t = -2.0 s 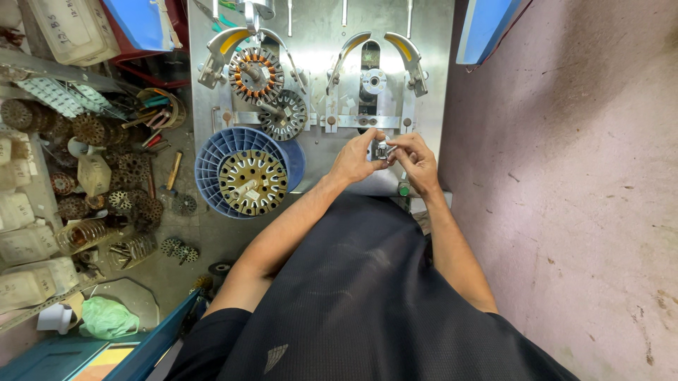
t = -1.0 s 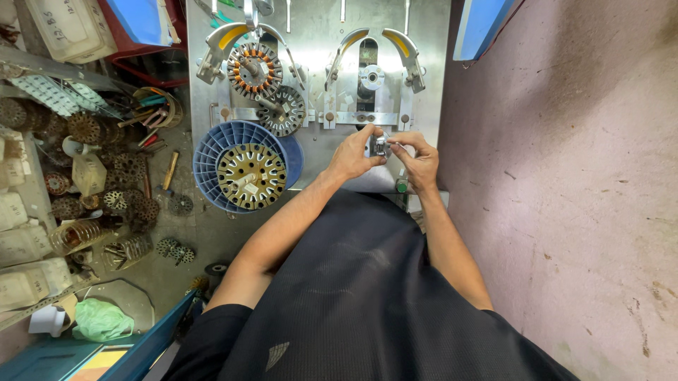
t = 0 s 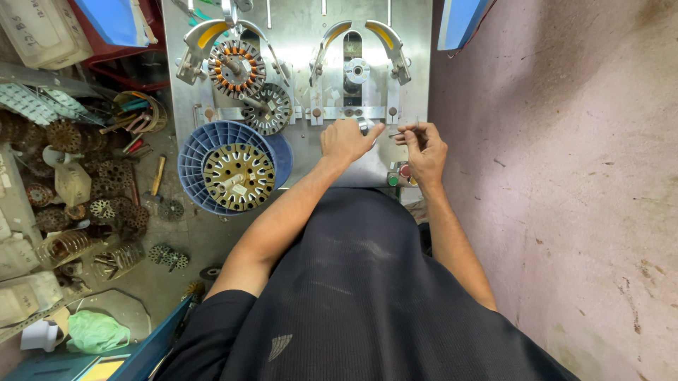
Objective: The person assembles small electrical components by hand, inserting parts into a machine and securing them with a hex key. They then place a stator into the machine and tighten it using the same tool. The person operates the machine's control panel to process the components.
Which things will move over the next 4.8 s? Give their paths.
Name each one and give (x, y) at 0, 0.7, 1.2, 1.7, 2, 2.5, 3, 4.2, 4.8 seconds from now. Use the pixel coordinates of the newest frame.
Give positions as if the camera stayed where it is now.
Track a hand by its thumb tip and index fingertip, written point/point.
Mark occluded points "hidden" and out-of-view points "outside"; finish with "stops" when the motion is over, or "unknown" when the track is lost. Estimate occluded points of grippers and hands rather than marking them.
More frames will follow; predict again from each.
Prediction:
silver cylindrical winding head: (366, 128) (367, 130) (368, 129) (366, 131) (365, 133) (369, 135) (365, 135) (369, 146) (374, 141)
short hex key: (398, 134) (390, 124) (382, 117) (380, 129) (379, 130) (383, 132) (387, 120) (383, 142) (389, 141)
left hand: (382, 130)/(356, 139) (372, 142)/(364, 118) (374, 142)/(366, 118) (373, 144)/(369, 114) (372, 145)/(368, 116) (375, 147)/(375, 118) (371, 150)/(369, 117) (372, 163)/(381, 131) (381, 158)/(379, 124)
right hand: (407, 130)/(407, 127) (385, 128)/(382, 124) (383, 120)/(385, 112) (380, 134)/(377, 129) (380, 136)/(377, 132) (383, 135)/(382, 129) (388, 124)/(386, 120) (390, 146)/(384, 144) (389, 141)/(388, 134)

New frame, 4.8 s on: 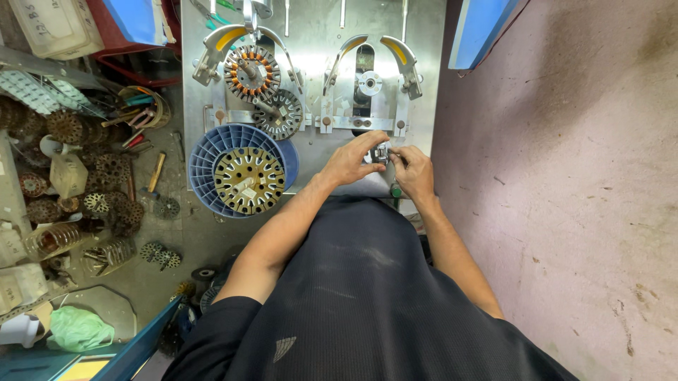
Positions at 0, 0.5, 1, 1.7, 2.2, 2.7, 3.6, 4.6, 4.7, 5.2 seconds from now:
silver cylindrical winding head: (378, 153) (377, 153) (379, 156) (375, 151) (368, 155) (375, 136) (369, 3) (368, 19) (367, 18) (368, 30)
left hand: (384, 170)/(385, 137) (383, 170)/(385, 137) (384, 171)/(386, 138) (361, 135)/(376, 159) (376, 157)/(361, 154) (396, 172)/(397, 142) (334, 25)/(339, 14) outside/(362, 20) outside/(362, 20) (351, 4)/(355, 17)
right hand: (393, 155)/(392, 147) (392, 153)/(392, 149) (391, 155)/(393, 150) (398, 166)/(393, 161) (398, 151)/(393, 151) (384, 128)/(377, 131) outside (370, 4)/(372, 3) (372, 5)/(373, 5) (381, 15)/(379, 15)

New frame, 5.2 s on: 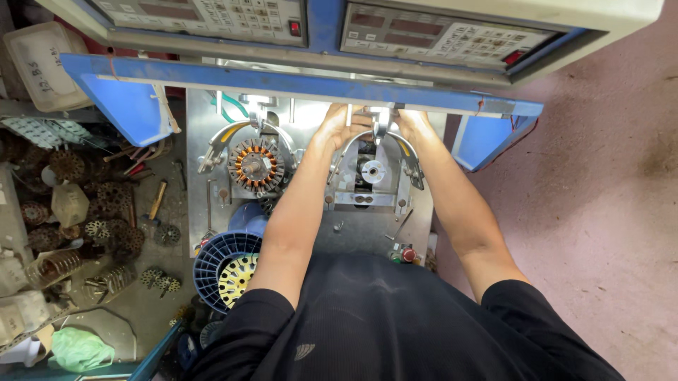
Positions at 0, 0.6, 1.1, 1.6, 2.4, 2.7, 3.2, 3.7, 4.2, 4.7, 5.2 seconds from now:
small metal screws: (338, 226) hidden hidden (350, 238) (367, 223) (382, 192) hidden hidden hidden hidden hidden
left hand: (365, 99)/(368, 105) (352, 200)/(346, 197) (340, 242)/(337, 239) (351, 254)/(348, 253) (368, 246)/(359, 228) (382, 209)/(378, 201) (342, 95)/(354, 86) (374, 88)/(371, 76) (363, 90)/(370, 85) (370, 102)/(377, 88) (382, 107)/(384, 92)
right hand: (396, 92)/(393, 91) (390, 224)/(393, 220) (356, 252)/(358, 247) (366, 239)/(357, 243) (375, 238)/(373, 234) (385, 212)/(383, 209) (386, 91)/(388, 87) (383, 82)/(398, 74) (417, 86)/(422, 78) (405, 90)/(405, 90) (396, 94)/(394, 99)

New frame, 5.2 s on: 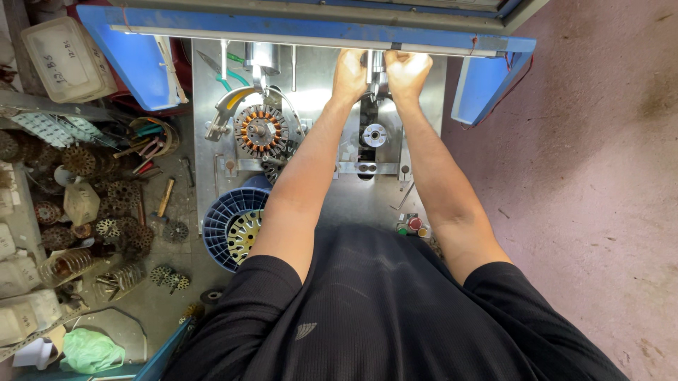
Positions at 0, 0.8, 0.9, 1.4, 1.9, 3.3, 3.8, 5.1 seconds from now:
right hand: (390, 48)/(389, 54) (380, 42)/(386, 47) (379, 44)/(386, 50) (380, 42)/(387, 48) (379, 43)/(389, 43) (379, 42)/(389, 43) (379, 43)/(389, 43) (378, 42)/(389, 37)

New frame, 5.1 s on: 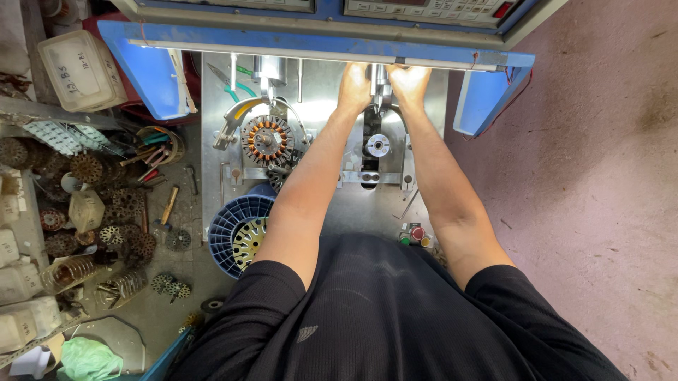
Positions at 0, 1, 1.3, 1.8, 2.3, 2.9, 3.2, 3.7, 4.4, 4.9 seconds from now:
long hex key: (409, 203) (417, 206) (410, 173) hidden hidden hidden (410, 125) (371, 184) hidden hidden
left hand: (379, 70)/(379, 57) (387, 64)/(382, 47) (406, 88)/(386, 52) (402, 89)/(385, 52) (402, 89)/(384, 54) (393, 103)/(381, 58) (366, 102)/(361, 84) (422, 131)/(413, 112) outside unknown
right hand: (384, 55)/(395, 51) (419, 215)/(410, 209) (415, 177)/(407, 168) (401, 60)/(402, 59) (404, 60)/(407, 56) (402, 58)/(405, 59) (408, 134)/(408, 135) (364, 193)/(366, 186) (481, 18)/(477, 14) (440, 26)/(417, 15)

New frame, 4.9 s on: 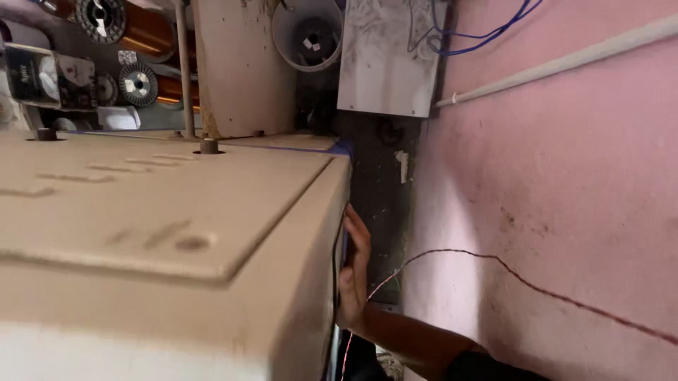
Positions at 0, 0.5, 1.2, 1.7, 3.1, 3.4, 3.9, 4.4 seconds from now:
unwound stator with shaft and white slot liners: (45, 360) (45, 360) (45, 360) (45, 360) outside outside outside outside
right hand: (352, 270)/(350, 218) (383, 287)/(397, 224) outside outside outside outside unknown

